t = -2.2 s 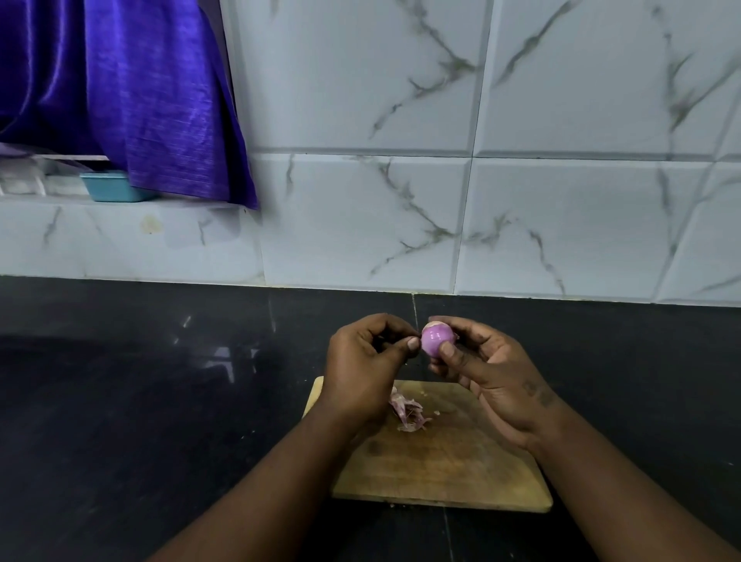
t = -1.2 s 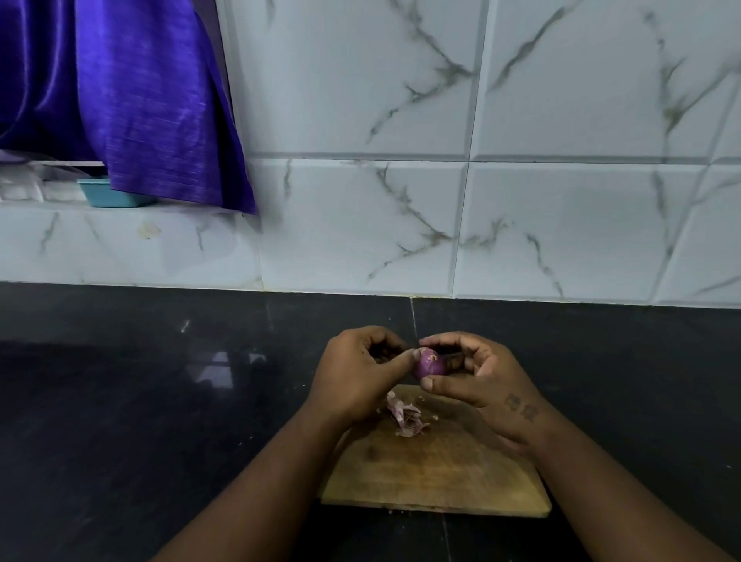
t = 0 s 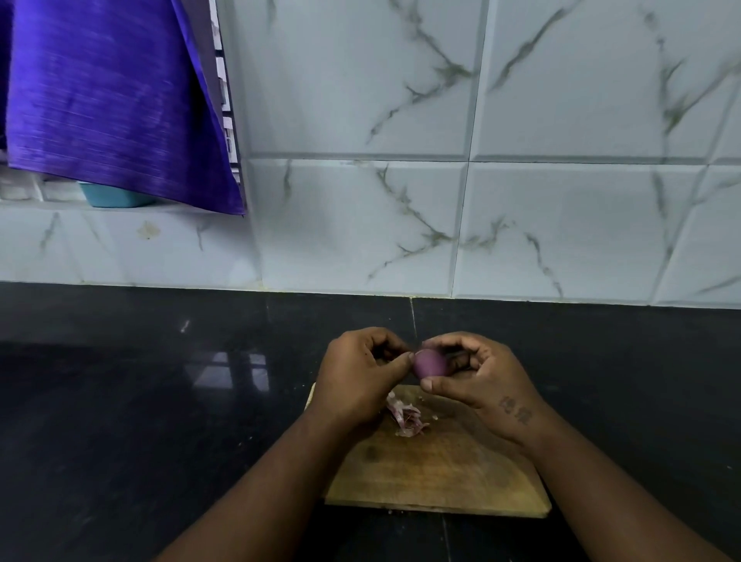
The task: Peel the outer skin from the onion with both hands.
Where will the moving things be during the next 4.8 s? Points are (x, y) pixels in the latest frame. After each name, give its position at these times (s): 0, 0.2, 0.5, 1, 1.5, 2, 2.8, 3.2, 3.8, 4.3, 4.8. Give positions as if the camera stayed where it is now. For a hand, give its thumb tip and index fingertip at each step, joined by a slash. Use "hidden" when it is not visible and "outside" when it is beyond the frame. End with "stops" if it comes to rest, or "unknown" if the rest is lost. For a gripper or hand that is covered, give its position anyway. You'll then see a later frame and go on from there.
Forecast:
small purple onion: (430, 364) (427, 366) (420, 360) (416, 360) (434, 338) (437, 336) (433, 340) (443, 334) (430, 354) (431, 353) (426, 360)
left hand: (409, 356)/(413, 357) (407, 356)/(409, 359) (396, 351)/(393, 357) (389, 367)/(379, 377) (393, 378)/(386, 375) (419, 349)/(419, 341) (413, 354)/(410, 351) (416, 359)/(417, 366) (406, 386)/(405, 381) (409, 364)/(413, 367) (410, 357)/(410, 367)
right hand: (424, 390)/(426, 348) (420, 391)/(422, 349) (421, 387)/(423, 342) (425, 383)/(421, 338) (448, 348)/(431, 326) (449, 342)/(433, 325) (438, 360)/(438, 323) (435, 358)/(444, 318) (425, 372)/(430, 336) (423, 378)/(430, 336) (422, 387)/(420, 341)

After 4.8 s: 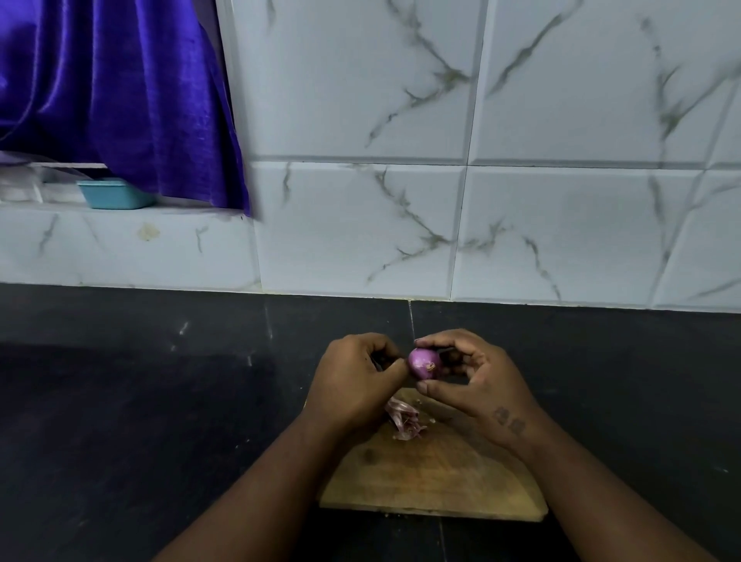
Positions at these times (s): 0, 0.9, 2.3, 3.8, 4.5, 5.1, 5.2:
small purple onion: (424, 363) (426, 353) (433, 346) (432, 357) (426, 365) (438, 352) (436, 353)
left hand: (407, 360)/(407, 370) (392, 353)/(388, 377) (406, 358)/(397, 385) (406, 355)/(418, 349) (404, 350)/(411, 358) (403, 342)/(418, 353) (409, 346)/(419, 356)
right hand: (419, 390)/(418, 344) (435, 358)/(424, 335) (431, 363)/(435, 323) (424, 377)/(427, 335) (427, 361)/(418, 351) (423, 375)/(433, 333) (422, 376)/(432, 335)

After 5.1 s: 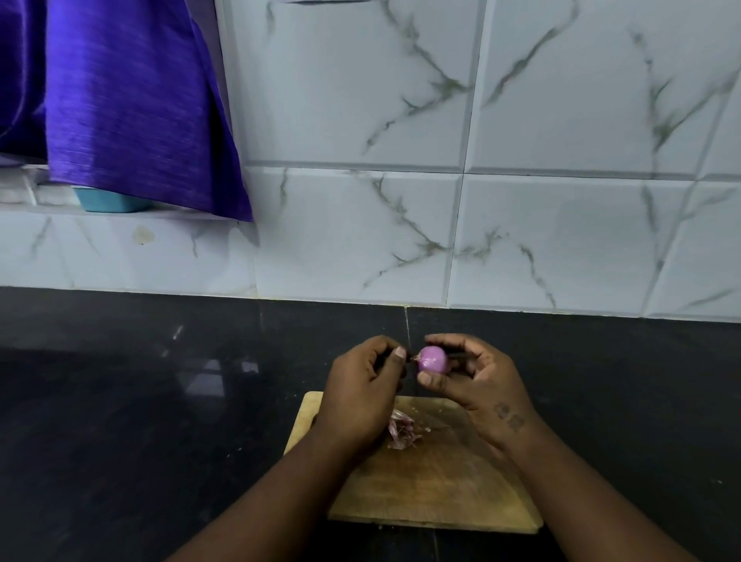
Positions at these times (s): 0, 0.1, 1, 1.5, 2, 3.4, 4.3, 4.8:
left hand: (399, 350)/(413, 361) (404, 354)/(415, 364) (405, 363)/(414, 366) (407, 363)/(416, 370) (418, 368)/(421, 356) (415, 367)/(421, 353) (412, 359)/(419, 341) (412, 362)/(422, 354)

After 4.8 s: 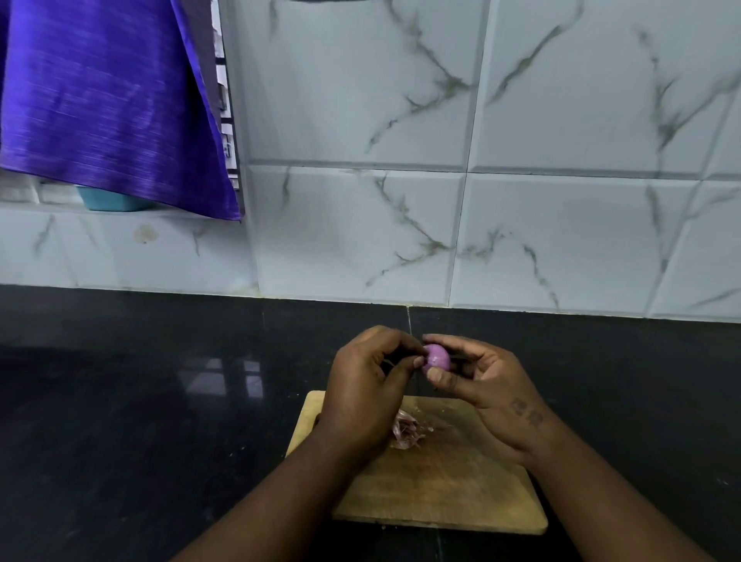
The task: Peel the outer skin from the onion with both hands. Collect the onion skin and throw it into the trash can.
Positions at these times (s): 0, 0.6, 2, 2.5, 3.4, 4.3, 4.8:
small purple onion: (435, 358) (435, 355) (436, 359) (430, 360) (430, 366) (420, 377) (418, 386)
pile of onion skin: (405, 431) (405, 431) (405, 431) (405, 431) (405, 431) (405, 431) (403, 468)
left hand: (416, 361)/(426, 353) (417, 376)/(418, 373) (417, 366)/(422, 357) (411, 365)/(414, 365) (385, 338)/(391, 356) (361, 341)/(375, 357) (324, 358)/(379, 367)
right hand: (432, 379)/(430, 339) (439, 361)/(433, 334) (437, 365)/(432, 350) (427, 383)/(430, 343) (426, 387)/(423, 353) (431, 352)/(408, 380) (434, 367)/(397, 385)

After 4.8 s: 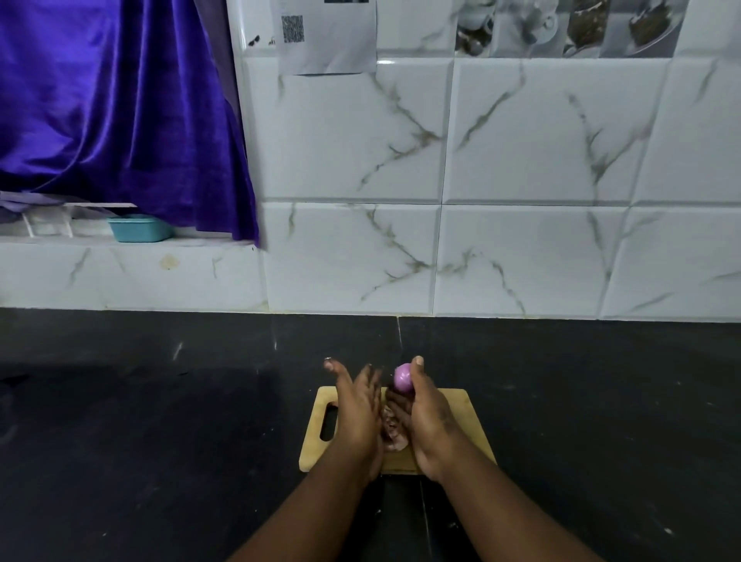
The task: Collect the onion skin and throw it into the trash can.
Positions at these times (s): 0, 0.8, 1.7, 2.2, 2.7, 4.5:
small purple onion: (404, 377) (422, 376) (422, 409) (234, 497) outside hidden
pile of onion skin: (394, 429) hidden (374, 436) outside outside hidden
left hand: (335, 355)/(374, 364) (413, 436)/(419, 407) (375, 433)/(377, 408) outside/(114, 513) outside unknown
right hand: (416, 361)/(389, 377) (432, 359)/(418, 367) (437, 394)/(386, 407) (255, 478)/(196, 484) outside unknown

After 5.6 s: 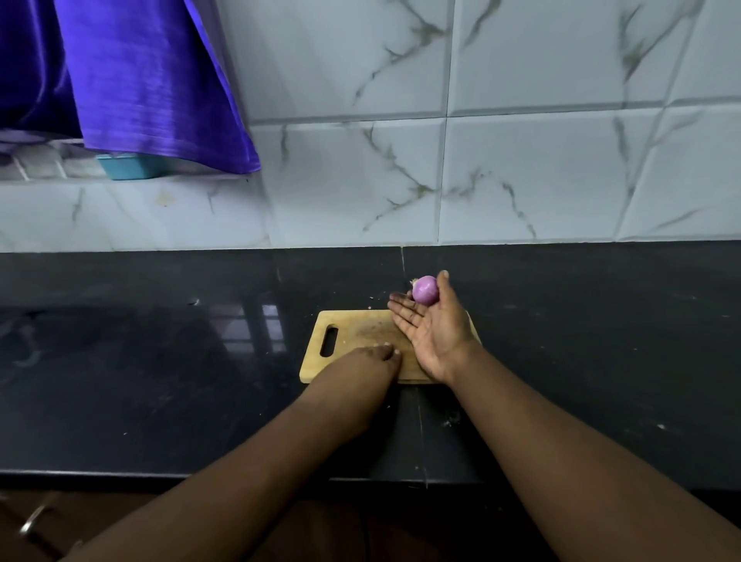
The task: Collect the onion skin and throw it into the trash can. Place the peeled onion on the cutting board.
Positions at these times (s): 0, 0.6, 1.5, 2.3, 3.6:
small purple onion: (426, 290) (379, 330) outside outside (395, 314)
left hand: (378, 382)/(405, 337) (347, 366)/(354, 353) outside outside (384, 328)/(381, 309)
right hand: (441, 274)/(403, 291) (397, 310)/(339, 327) outside outside (404, 337)/(395, 289)

